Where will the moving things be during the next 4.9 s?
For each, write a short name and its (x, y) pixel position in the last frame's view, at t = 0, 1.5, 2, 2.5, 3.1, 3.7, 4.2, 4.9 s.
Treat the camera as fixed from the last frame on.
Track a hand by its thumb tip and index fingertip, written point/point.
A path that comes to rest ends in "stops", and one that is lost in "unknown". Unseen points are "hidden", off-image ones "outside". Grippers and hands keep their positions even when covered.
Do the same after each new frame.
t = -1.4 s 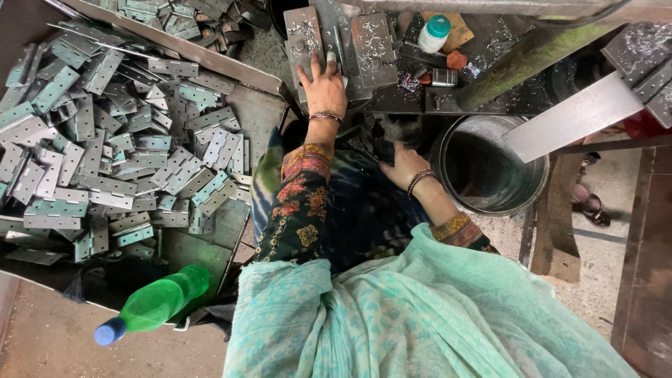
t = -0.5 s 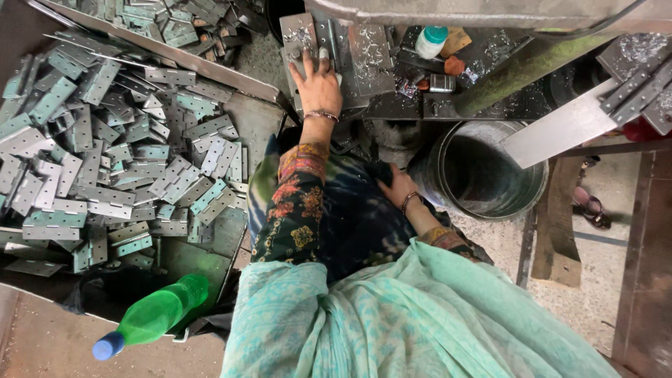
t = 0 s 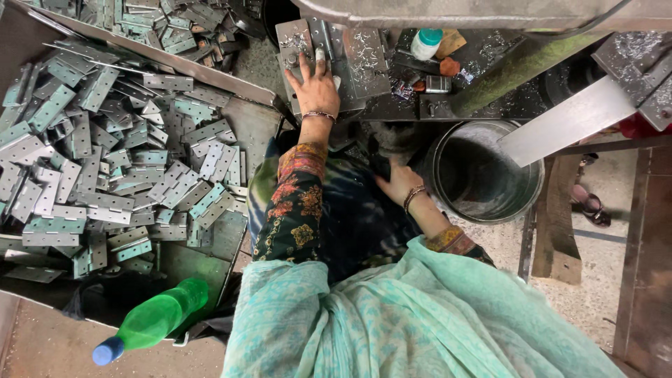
crank lever with black wrapped grip: (380, 166) (373, 163) (369, 157) (383, 149) (375, 155) (361, 169) (345, 190) (352, 186)
steel butt hinge: (327, 44) (312, 57) stops
left hand: (329, 81)/(326, 62) (134, 337)/(109, 345) (153, 318)/(129, 328) (152, 321)/(119, 335) (131, 332)/(105, 350) (127, 305)/(111, 313) (104, 339)/(88, 348) (75, 361)/(60, 367)
right hand: (378, 179)/(394, 159) (367, 178)/(384, 169) (363, 172)/(382, 167) (383, 157)/(388, 154) (371, 171)/(384, 157) (358, 185)/(376, 174) (342, 207)/(362, 191) (345, 201)/(365, 184)

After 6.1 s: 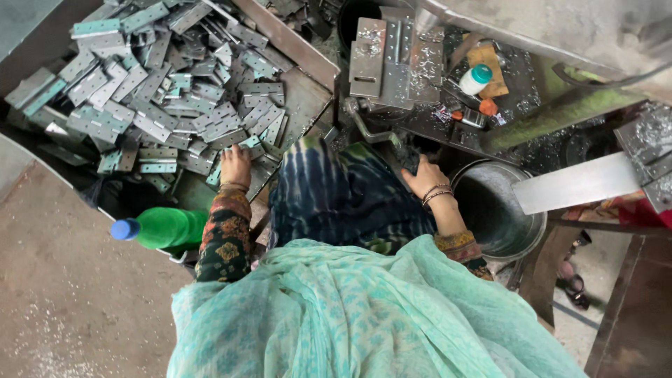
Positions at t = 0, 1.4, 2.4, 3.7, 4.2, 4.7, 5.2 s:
crank lever with black wrapped grip: (408, 159) (408, 152) (398, 177) (399, 182) (401, 167) (403, 163) (414, 147)
steel butt hinge: (242, 150) (395, 72) (394, 56) (397, 48) (393, 51) (396, 86) (407, 111)
left hand: (245, 160)/(244, 149) (385, 100)/(386, 87) (382, 88)/(385, 77) (383, 82)/(388, 69) (383, 88)/(382, 78) (380, 111)/(383, 98) (397, 122)/(397, 112)
right hand: (402, 171)/(421, 157) (402, 160)/(420, 153) (391, 181)/(412, 166) (391, 187)/(413, 174) (396, 177)/(413, 168) (397, 172)/(416, 166) (413, 147)/(427, 132)

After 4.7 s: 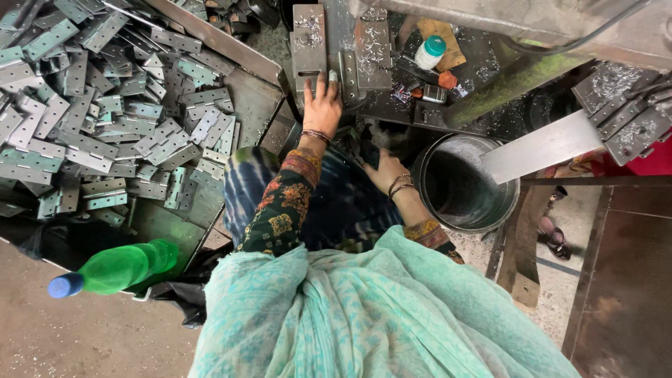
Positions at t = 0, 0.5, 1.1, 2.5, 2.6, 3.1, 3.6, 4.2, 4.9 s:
crank lever with black wrapped grip: (370, 154) (378, 137) hidden (364, 179) (367, 173) (365, 178) (364, 177) (369, 170) (365, 168)
steel butt hinge: (349, 76) (362, 107) (335, 84) (340, 63) (341, 53) (344, 46) (341, 42) (338, 23) (338, 23)
left hand: (336, 103)/(337, 87) (355, 118)/(352, 106) (323, 88)/(313, 70) (333, 90)/(335, 69) (332, 90)/(335, 71) (333, 77)/(334, 66) (337, 76)/(335, 61) (300, 98)/(296, 80) (209, 165)/(199, 148)
right hand: (364, 166)/(382, 155) (377, 137)/(389, 119) (349, 111)/(345, 99) (358, 183)/(376, 164) (359, 182)/(378, 165) (354, 187)/(373, 171) (358, 183)/(376, 168) stops

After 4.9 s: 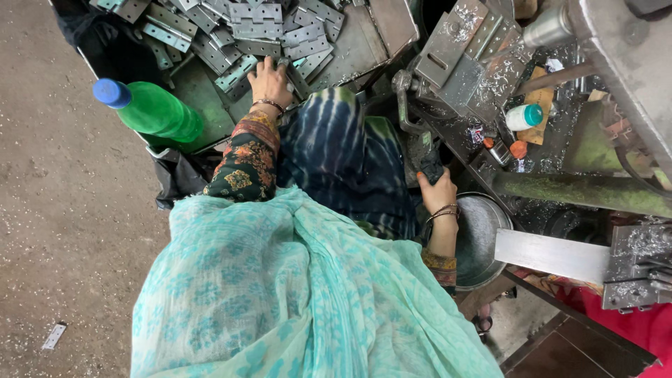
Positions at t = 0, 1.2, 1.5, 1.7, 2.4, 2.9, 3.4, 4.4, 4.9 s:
crank lever with black wrapped grip: (430, 168) (430, 158) (437, 155) (438, 153) (420, 165) (432, 164) (432, 167) (430, 172) (438, 163)
steel butt hinge: (293, 80) (420, 41) (488, 63) (477, 61) (479, 42) (481, 44) (484, 44) (486, 42) (495, 33)
left hand: (284, 89)/(283, 68) (385, 35)/(399, 25) (448, 103)/(473, 97) (442, 103)/(456, 91) (451, 87)/(452, 75) (455, 84)/(448, 78) (452, 81)/(453, 72) (450, 71)/(453, 61) (448, 75)/(450, 67)
right hand: (419, 175)/(437, 171) (419, 166)/(441, 162) (429, 163)/(449, 157) (429, 163)/(450, 155) (411, 169)/(433, 162) (422, 172)/(440, 167) (422, 171)/(441, 167) (421, 178)/(439, 173) (429, 171)/(445, 166)

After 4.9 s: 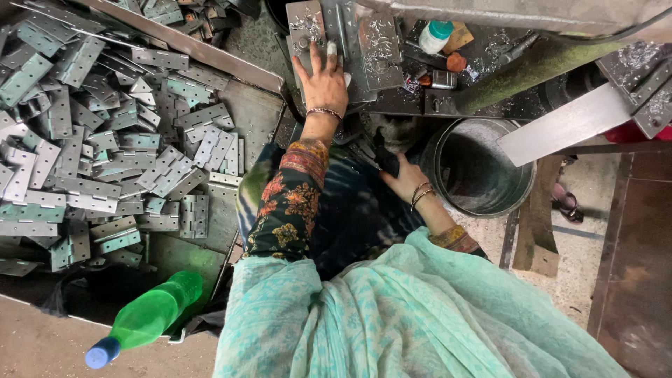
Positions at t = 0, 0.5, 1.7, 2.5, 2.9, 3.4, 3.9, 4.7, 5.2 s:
crank lever with black wrapped grip: (386, 160) (379, 175) (387, 150) (379, 135) (374, 127) (385, 163) (387, 159) (382, 175) (384, 161)
steel butt hinge: (342, 31) (337, 33) (351, 77) (356, 87) (355, 75) (345, 65) (344, 51) (341, 45) (338, 36)
left hand: (337, 85)/(335, 74) (334, 79)/(331, 63) (349, 94)/(349, 79) (330, 82)/(318, 54) (362, 102)/(348, 78) (347, 92)/(341, 85) (343, 85)/(340, 74) (336, 75)/(334, 61) (336, 86)/(334, 67)
right hand: (382, 174)/(396, 156) (374, 183)/(391, 166) (381, 164)/(399, 149) (377, 114)/(371, 97) (373, 131)/(375, 99) (381, 176)/(394, 152) (388, 178)/(400, 158) (377, 184)/(391, 164) (382, 179)/(396, 159)

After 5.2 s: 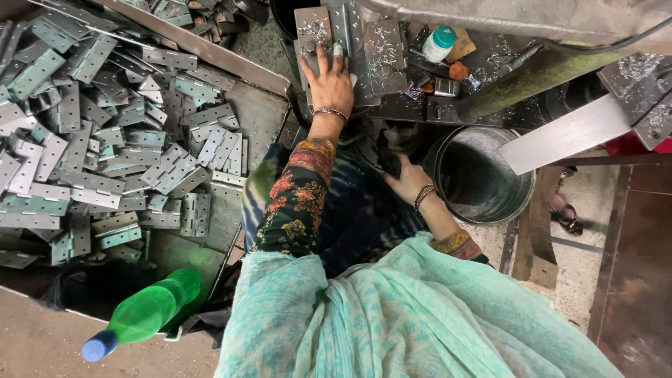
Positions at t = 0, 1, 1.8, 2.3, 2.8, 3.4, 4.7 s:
crank lever with black wrapped grip: (388, 161) (387, 169) (381, 167) (382, 163) (385, 169) (378, 168) (372, 152)
left hand: (344, 84)/(342, 65) (351, 78)/(348, 64) (248, 110)/(240, 93) (229, 173)/(217, 157) (230, 173)/(219, 155) (199, 168)/(190, 153) (195, 191)/(169, 181)
right hand: (386, 179)/(401, 160) (381, 179)/(397, 162) (374, 178)/(390, 156) (376, 178)/(393, 156) (377, 182)/(393, 166) (373, 184)/(389, 171) (372, 176)/(386, 142)

